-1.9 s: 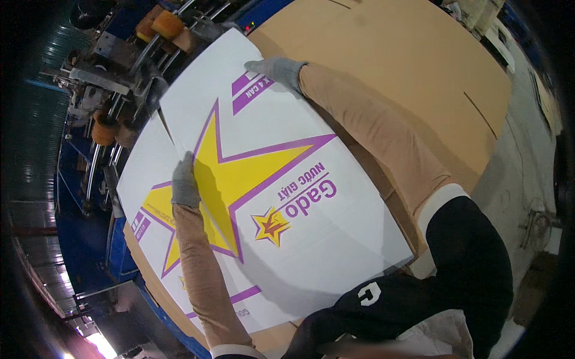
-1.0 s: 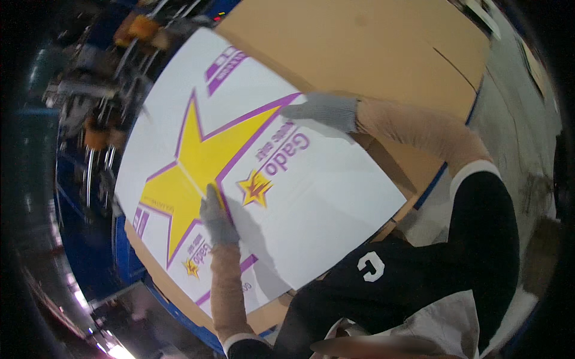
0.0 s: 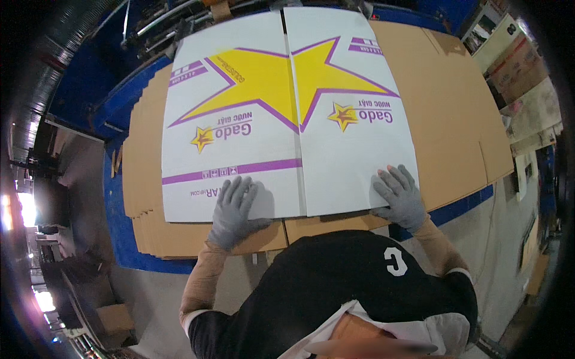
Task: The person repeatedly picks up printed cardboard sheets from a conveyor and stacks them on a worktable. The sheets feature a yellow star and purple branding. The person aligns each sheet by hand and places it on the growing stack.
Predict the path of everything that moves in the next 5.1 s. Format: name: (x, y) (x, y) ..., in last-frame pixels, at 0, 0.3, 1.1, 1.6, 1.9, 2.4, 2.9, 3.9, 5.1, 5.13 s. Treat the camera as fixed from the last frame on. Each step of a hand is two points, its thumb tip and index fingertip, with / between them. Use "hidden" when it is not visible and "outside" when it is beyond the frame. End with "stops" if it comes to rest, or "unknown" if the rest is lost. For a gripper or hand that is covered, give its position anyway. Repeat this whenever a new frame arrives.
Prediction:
printed cardboard box sheet: (289, 106) (282, 114) (296, 110) (297, 97) (268, 92) (268, 92) (268, 92) (268, 92) hidden hidden
printed cardboard box sheet: (431, 117) (431, 117) (431, 117) (431, 117) (431, 117) (289, 243) (297, 212) (336, 257) (317, 215) (318, 215)
left hand: (266, 217)/(255, 186) (253, 218)/(261, 205) (245, 203)/(254, 187) (238, 187)/(238, 167) (213, 267)/(194, 262) (193, 316)/(187, 309) (209, 332)/(195, 321) (259, 325)/(256, 319) (274, 298)/(283, 289) (273, 298)/(283, 289)
right hand: (374, 211)/(378, 183) (392, 190)/(388, 174) (392, 181)/(381, 171) (386, 150)/(379, 134) (389, 175)/(395, 161) (396, 250)/(399, 244) (386, 272)/(380, 267) (382, 250)/(365, 244) (367, 287)/(363, 278) (366, 286)/(361, 277)

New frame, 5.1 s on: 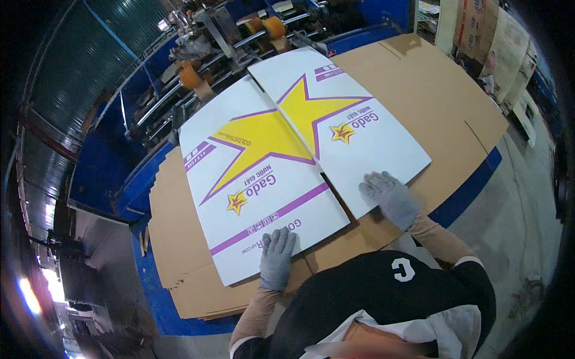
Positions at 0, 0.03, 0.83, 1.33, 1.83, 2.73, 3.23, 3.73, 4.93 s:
printed cardboard box sheet: (301, 153) (302, 152) (296, 144) (281, 143) (281, 143) (281, 143) (281, 143) hidden hidden
printed cardboard box sheet: (350, 235) (350, 235) (350, 235) (350, 235) (339, 262) (379, 273) (374, 268) (364, 279) (377, 322)
left hand: (287, 250)/(292, 232) (287, 250)/(292, 233) (273, 234)/(275, 215) (272, 344)/(253, 349) outside (325, 358)/(331, 348) (333, 353)/(327, 346) outside (321, 330)/(329, 319)
right hand: (377, 193)/(364, 181) (375, 195)/(362, 183) (363, 177)/(352, 167) (416, 200)/(415, 189) (458, 246)/(460, 235) (443, 258)/(412, 267) (404, 257)/(387, 260) (505, 251)/(502, 243) (411, 290)/(399, 287)

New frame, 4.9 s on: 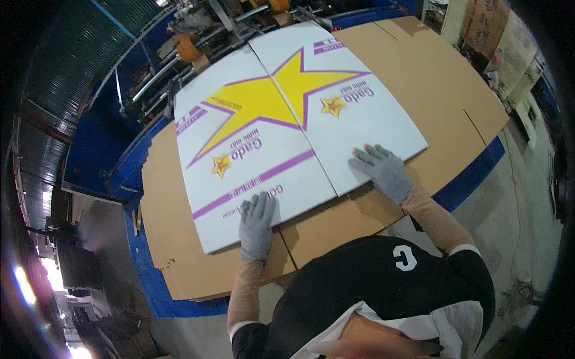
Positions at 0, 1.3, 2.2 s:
printed cardboard box sheet: (295, 126) outside outside
printed cardboard box sheet: (328, 220) (333, 261) (392, 296)
left hand: (264, 216)/(272, 198) outside/(242, 356) (317, 357)/(323, 348)
right hand: (372, 171)/(355, 161) (448, 236)/(451, 223) (460, 257)/(426, 265)

